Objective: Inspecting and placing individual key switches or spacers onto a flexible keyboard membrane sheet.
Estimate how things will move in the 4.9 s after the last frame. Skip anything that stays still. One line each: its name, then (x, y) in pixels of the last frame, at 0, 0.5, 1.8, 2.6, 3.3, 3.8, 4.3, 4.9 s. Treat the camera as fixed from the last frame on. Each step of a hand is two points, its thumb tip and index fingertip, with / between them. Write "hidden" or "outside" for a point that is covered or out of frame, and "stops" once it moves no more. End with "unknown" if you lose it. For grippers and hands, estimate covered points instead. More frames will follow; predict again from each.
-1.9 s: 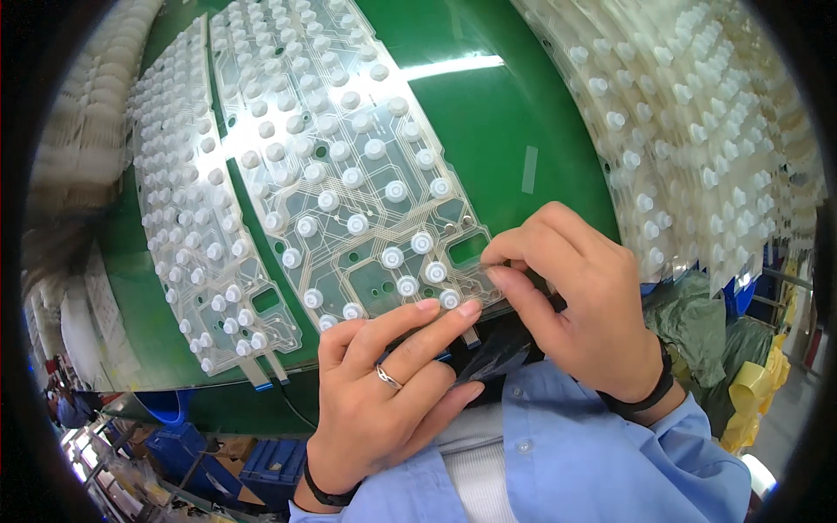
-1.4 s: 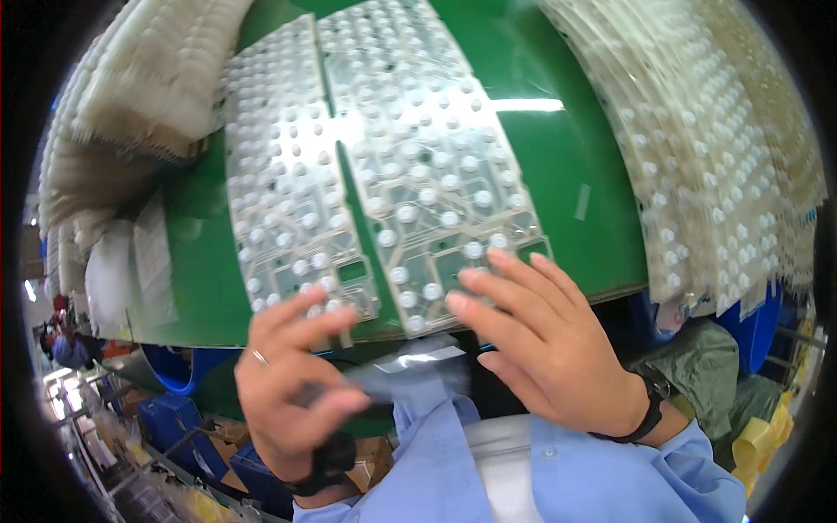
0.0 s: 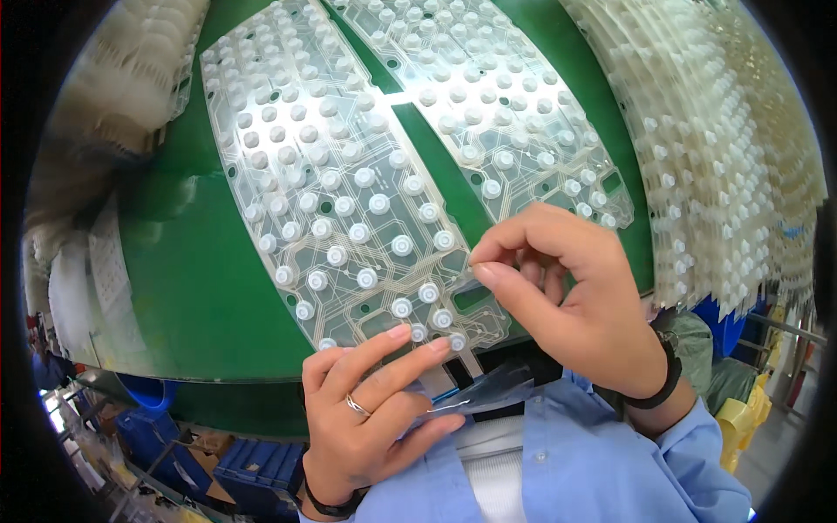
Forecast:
clear keyboard membrane with white domes: (487, 98) (487, 98) (487, 98) (487, 98) (487, 98) (487, 98) (491, 119) (405, 44)
clear plastic sticker backing strip: (481, 390) (476, 384) (468, 438) (500, 382) (495, 382) (488, 379) (458, 401) (493, 389)
left hand: (456, 415)/(408, 422) (458, 424)/(402, 422) (458, 428)/(441, 434) (471, 413)/(430, 419) (471, 415)/(426, 418) (461, 410)/(427, 416) (425, 420)/(388, 430) (466, 407)/(454, 400)
right hand: (494, 275)/(491, 265) (480, 268)/(478, 263) (515, 432)/(506, 416) (512, 308)/(505, 300) (507, 300)/(502, 294) (501, 314)/(490, 295) (547, 285)/(555, 188) (611, 339)/(583, 317)

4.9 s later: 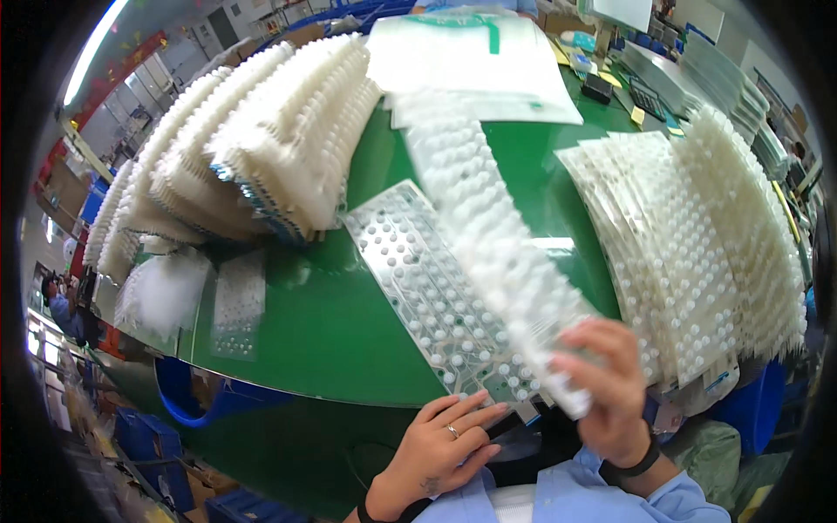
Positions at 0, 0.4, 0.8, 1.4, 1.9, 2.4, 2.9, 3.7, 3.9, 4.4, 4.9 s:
clear keyboard membrane with white domes: (487, 235) (442, 299) (469, 318) (685, 233) (683, 246) stops
clear keyboard membrane with white domes: (429, 294) (429, 294) (462, 322) (689, 237) hidden hidden hidden hidden hidden hidden hidden
clear keyboard membrane with white domes: hidden hidden hidden hidden hidden hidden hidden (281, 75) (289, 91) (352, 157) (430, 240)
clear keyboard membrane with white domes: hidden hidden hidden hidden hidden hidden hidden hidden hidden (375, 160) (434, 241)
clear keyboard membrane with white domes: hidden hidden hidden hidden hidden hidden hidden hidden hidden (366, 167) (427, 248)
clear plastic sticker backing strip: (513, 438) (502, 475) (517, 471) (492, 435) (442, 386) (429, 386) (407, 380) (413, 371) (402, 378) (390, 400) (451, 436)
left hand: (492, 450)/(485, 441) (476, 471)/(464, 467) (500, 467)/(486, 458) (450, 432)/(448, 431) (414, 385)/(407, 385) (393, 389)/(388, 385) (376, 378)/(374, 377) (390, 372)/(387, 368) (380, 376)/(374, 376) (355, 391)/(366, 389) (429, 430)/(415, 427)
right hand: (579, 385)/(551, 360) (520, 435)/(518, 401) (538, 417)/(526, 415) (730, 358)/(735, 331) (663, 252)/(704, 169) (737, 360)/(781, 285) (697, 352)/(709, 295) (214, 147)/(232, 115) (236, 144)/(251, 134) (379, 264)/(357, 249) (496, 283)/(470, 265)

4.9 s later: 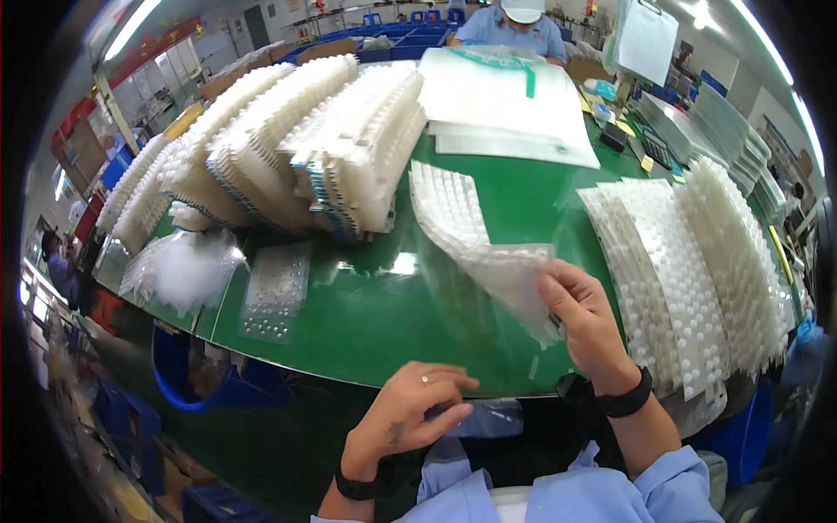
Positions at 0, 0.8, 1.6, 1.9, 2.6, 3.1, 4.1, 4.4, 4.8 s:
clear keyboard membrane with white domes: (477, 248) (497, 265) (540, 287) (535, 306) stops
clear keyboard membrane with white domes: (473, 252) (487, 299) (470, 289) stops
clear keyboard membrane with white domes: (471, 256) (408, 268) stops
clear plastic sticker backing strip: (484, 418) (453, 421) (518, 431) (555, 434) (568, 431) (551, 428) (548, 429) (547, 429) (557, 417)
left hand: (464, 412)/(450, 411) (426, 415)/(417, 414) (492, 439)/(481, 432) (547, 447)/(530, 436) (554, 442)/(533, 431) (539, 436)/(511, 425) (535, 442)/(508, 429) (536, 441)/(508, 428) (540, 430)/(516, 421)
right hand: (539, 280)/(517, 267) (555, 329)/(539, 312) (549, 401)/(543, 377) (557, 434)/(558, 420) (598, 414)/(604, 404) (594, 362)/(596, 358) (591, 361)/(592, 356) (589, 361)/(590, 356) (592, 367)/(600, 348)

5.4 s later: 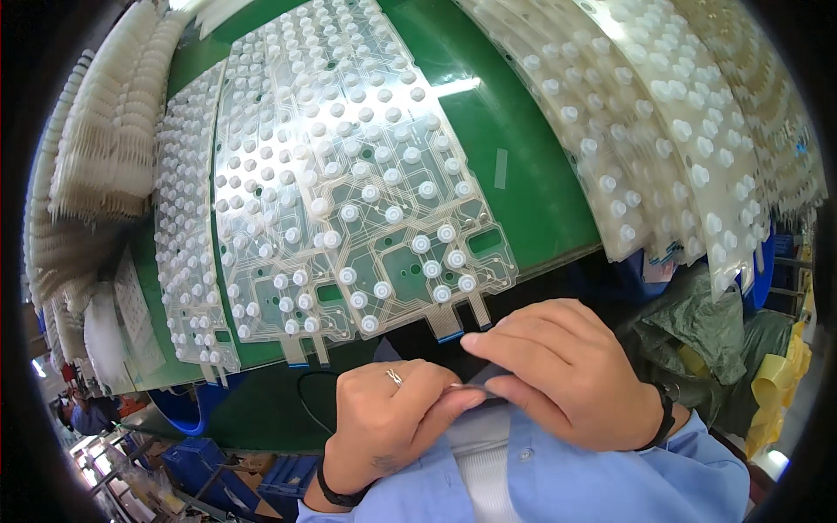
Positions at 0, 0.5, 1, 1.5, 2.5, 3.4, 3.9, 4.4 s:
clear keyboard membrane with white domes: (373, 157) (373, 157) (373, 157) (373, 157) (373, 157) (410, 122) (405, 111) (685, 34)
clear plastic sticker backing strip: (477, 392) (484, 403) (504, 331) (492, 346) (491, 343) (449, 414) hidden hidden
left hand: (477, 399)/(448, 391) (503, 416)/(445, 397) (470, 363)/(430, 360) (460, 374)/(417, 367) (458, 372)/(421, 365) (380, 403)/(369, 393) (118, 363)/(108, 362) (142, 301)/(133, 293)
right hand: (493, 384)/(485, 356) (502, 395)/(503, 376) (533, 259)/(531, 251) (507, 257)/(504, 252) (506, 266)/(504, 256) (518, 274)/(506, 309) (493, 258)/(495, 190) (788, 229)/(786, 184)

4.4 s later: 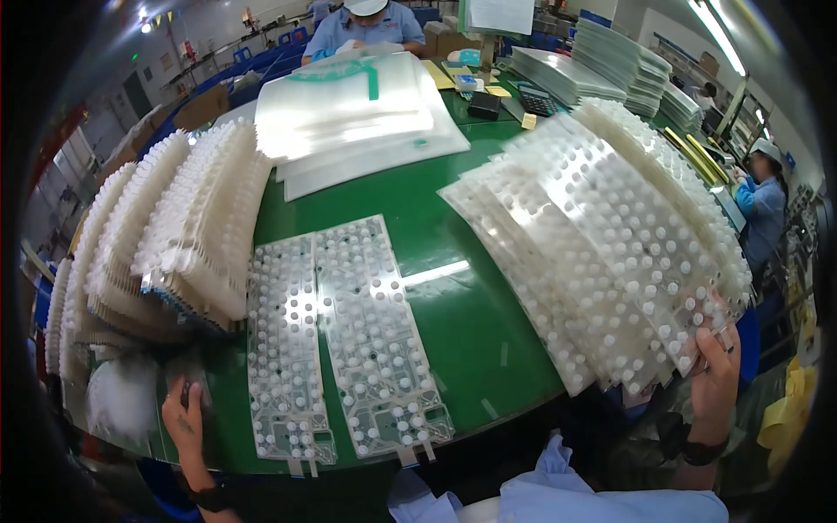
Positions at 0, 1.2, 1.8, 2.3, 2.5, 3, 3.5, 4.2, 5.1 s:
clear keyboard membrane with white domes: (625, 235) (612, 284) stops
clear plastic sticker backing strip: (187, 379) (458, 478) (456, 488) (455, 468) (470, 463) (480, 459) (480, 459) (477, 461) (463, 477)
left hand: (195, 386)/(183, 375) (443, 486)/(429, 456) (439, 492)/(430, 482) (433, 486)/(421, 481) (453, 478)/(440, 474) (458, 479)/(444, 473) (461, 480)/(444, 474) (459, 479)/(441, 475) (439, 490)/(422, 489)
right hand: (704, 333)/(709, 299) (477, 470)/(466, 446) (482, 475)/(474, 465) (503, 449)/(503, 440) (503, 415)/(498, 409) (477, 401)/(477, 398) (479, 401)/(476, 399) (483, 411)/(475, 400) (496, 470)/(484, 443)

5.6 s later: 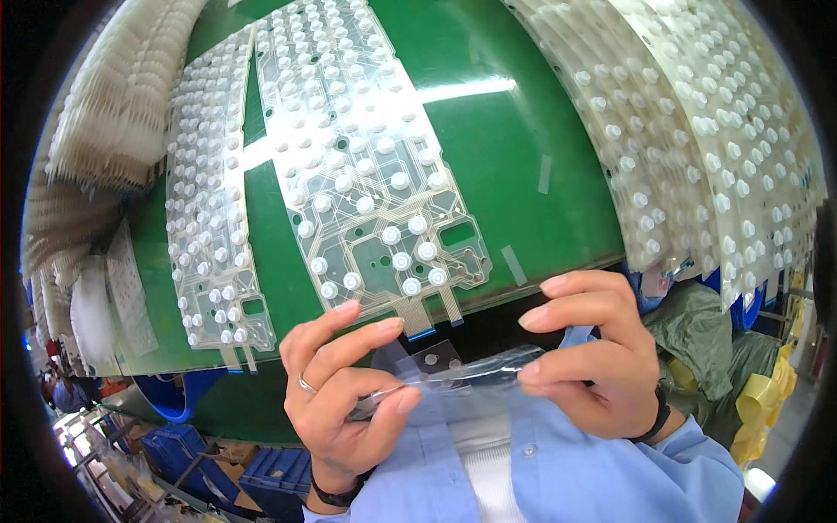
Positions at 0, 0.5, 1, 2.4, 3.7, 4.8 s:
clear keyboard membrane with white domes: (356, 160) (356, 160) (356, 160) (375, 119) (448, 108) (448, 108)
clear keyboard membrane with white domes: (212, 196) (212, 196) (212, 196) (227, 189) (294, 196) (294, 196)
clear plastic sticker backing strip: (460, 379) (475, 364) (465, 364) (328, 380) (456, 355) (460, 354)
left hand: (417, 385)/(390, 390) (445, 385)/(411, 385) (447, 393)/(408, 390) (294, 383)/(276, 375) (431, 388)/(396, 383) (432, 380)/(401, 384)
right hand: (523, 369)/(533, 352) (516, 228)/(514, 222) (503, 224)/(504, 217) (465, 310)/(441, 238) (438, 260)/(439, 257) (451, 270)/(428, 209)

